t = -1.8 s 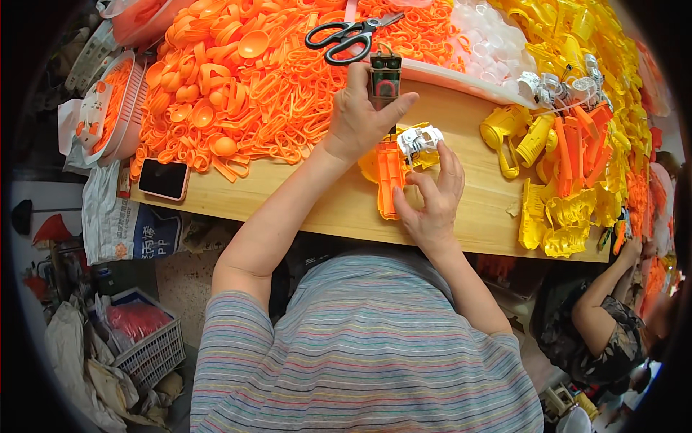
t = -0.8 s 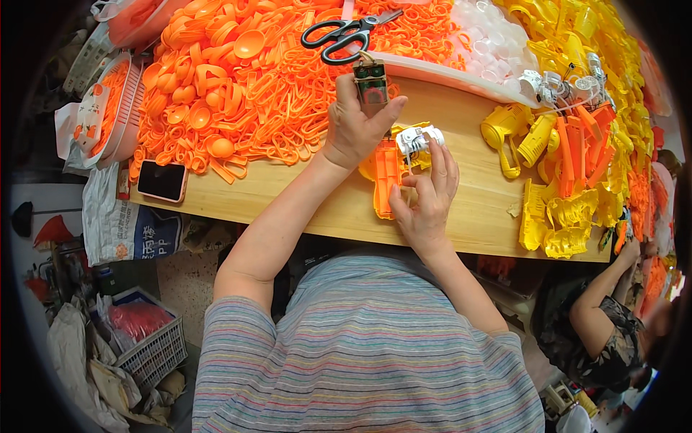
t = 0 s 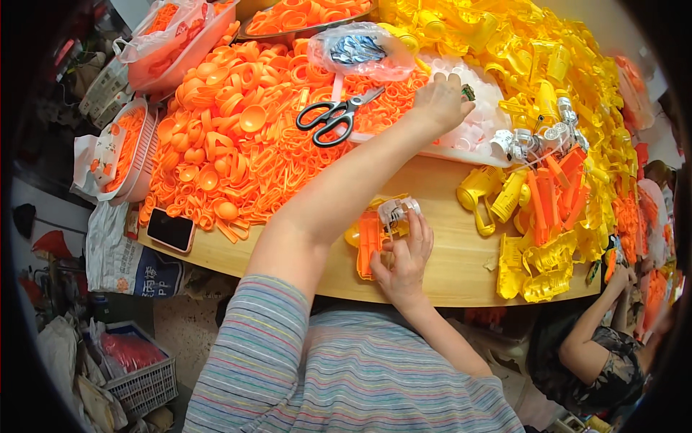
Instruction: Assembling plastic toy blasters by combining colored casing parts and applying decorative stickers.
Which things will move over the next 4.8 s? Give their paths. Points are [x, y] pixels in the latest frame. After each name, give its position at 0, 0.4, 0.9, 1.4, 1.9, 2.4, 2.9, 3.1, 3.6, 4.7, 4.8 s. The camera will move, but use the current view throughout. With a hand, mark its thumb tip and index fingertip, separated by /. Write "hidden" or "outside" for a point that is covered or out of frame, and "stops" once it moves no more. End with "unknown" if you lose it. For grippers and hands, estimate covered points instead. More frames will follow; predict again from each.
dark battery pack tester: [466, 94] [457, 107] stops
black-handled scissors: [341, 114] [351, 110] [344, 118] [307, 248] [327, 304] [328, 298] [326, 145] [349, 114] [341, 115] stops
yellow and orange toy blaster: [378, 225] [374, 219] [357, 206] stops
left hand: [465, 107]/[449, 88] [339, 114]/[332, 101] [340, 120]/[335, 100] [303, 284]/[305, 241] [321, 331]/[327, 298] [319, 326]/[328, 296] [321, 162]/[320, 145] [347, 120]/[341, 106] [367, 238]/[367, 232] [388, 239]/[387, 234] [387, 237]/[386, 232]
right hand: [381, 253]/[392, 250] [371, 241]/[385, 241] [359, 243]/[388, 225] [372, 258]/[384, 250] [371, 276]/[377, 276] [376, 286]/[381, 286] [473, 137]/[480, 135] [471, 143]/[477, 140] [480, 135]/[484, 131] [416, 242]/[411, 223] [412, 244]/[408, 224]

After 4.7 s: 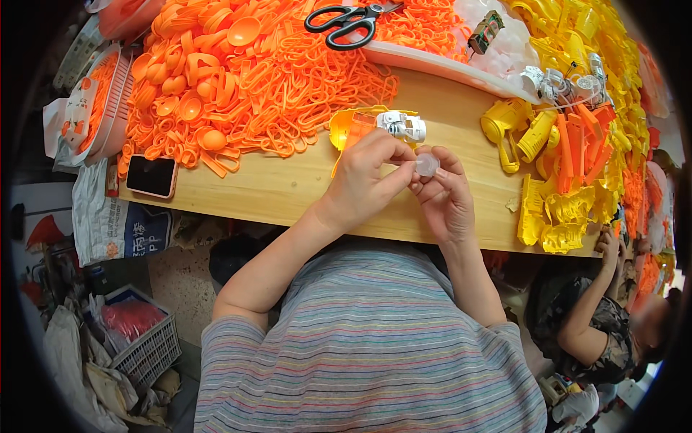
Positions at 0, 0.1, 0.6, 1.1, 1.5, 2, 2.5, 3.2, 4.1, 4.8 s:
translucent plastic cap: [426, 166] [423, 165] [420, 161] [413, 156] [401, 172] [405, 175] [385, 144] [366, 132] [407, 143] [407, 147]
left hand: [409, 164]/[408, 159] [408, 162]/[406, 157] [408, 160]/[406, 153] [410, 165]/[416, 139] [397, 183]/[409, 149] [401, 186]/[411, 159] [386, 159]/[394, 127] [372, 141]/[372, 119] [401, 150]/[406, 138] [392, 149]/[400, 139]
right hand: [440, 171]/[434, 148] [436, 173]/[430, 149] [427, 173]/[427, 144] [414, 175]/[454, 128] [410, 175]/[408, 167] [405, 174]/[405, 175] [438, 157]/[438, 131] [421, 151]/[392, 124] stops

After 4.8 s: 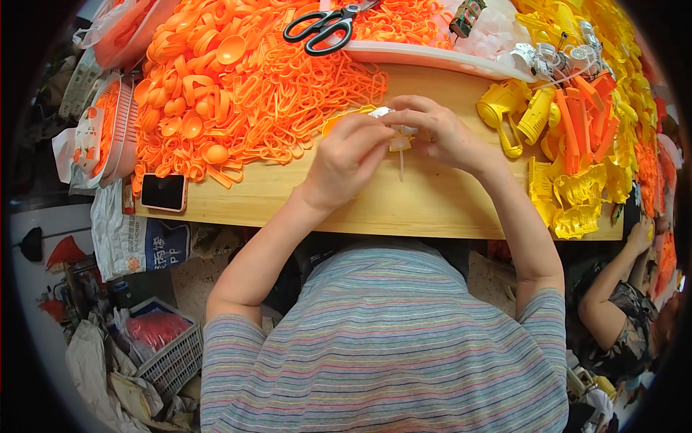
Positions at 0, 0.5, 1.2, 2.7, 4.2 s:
yellow and orange toy blaster: [371, 119] [378, 131] [397, 134] [380, 154] [389, 180]
yellow casing half: [500, 107] [500, 107] [499, 115] [395, 132] [401, 156]
left hand: [385, 145]/[390, 134] [381, 166]/[390, 142] [395, 169]/[401, 143] [393, 161]/[379, 113] [342, 138]/[364, 129]
right hand: [419, 140]/[387, 119] [422, 152]/[392, 124] [496, 136]/[504, 136] [445, 143]/[438, 134] [414, 191]/[440, 138]

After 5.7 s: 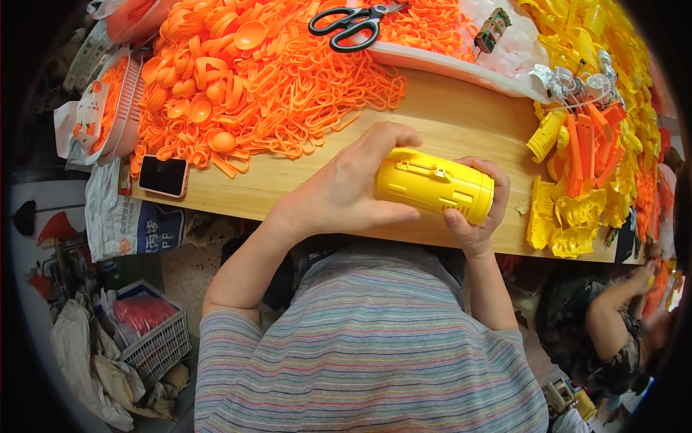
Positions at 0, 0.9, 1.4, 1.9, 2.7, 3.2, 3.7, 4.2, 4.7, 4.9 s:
yellow and orange toy blaster: [429, 193] [414, 189] [421, 188] [430, 182] [430, 188] [432, 191] [429, 182] stops
yellow casing half: [435, 170] [420, 169] [430, 165] [436, 158] [435, 167] [437, 172] [433, 162] stops
left hand: [411, 200]/[413, 151] [349, 105]/[395, 146] [416, 214]/[427, 154] [424, 207]/[421, 151] [424, 210]/[420, 156] [426, 215]/[425, 158] [424, 206]/[419, 153] [423, 211]/[414, 159] [423, 210]/[411, 157] unknown
right hand: [440, 211]/[476, 161] [415, 217]/[460, 174] [456, 196]/[482, 144] [442, 174]/[481, 152] [438, 185]/[478, 160] [434, 190]/[496, 156] [475, 167]/[503, 170] [464, 166]/[481, 184] [462, 160]/[478, 182] [463, 159]/[479, 182]

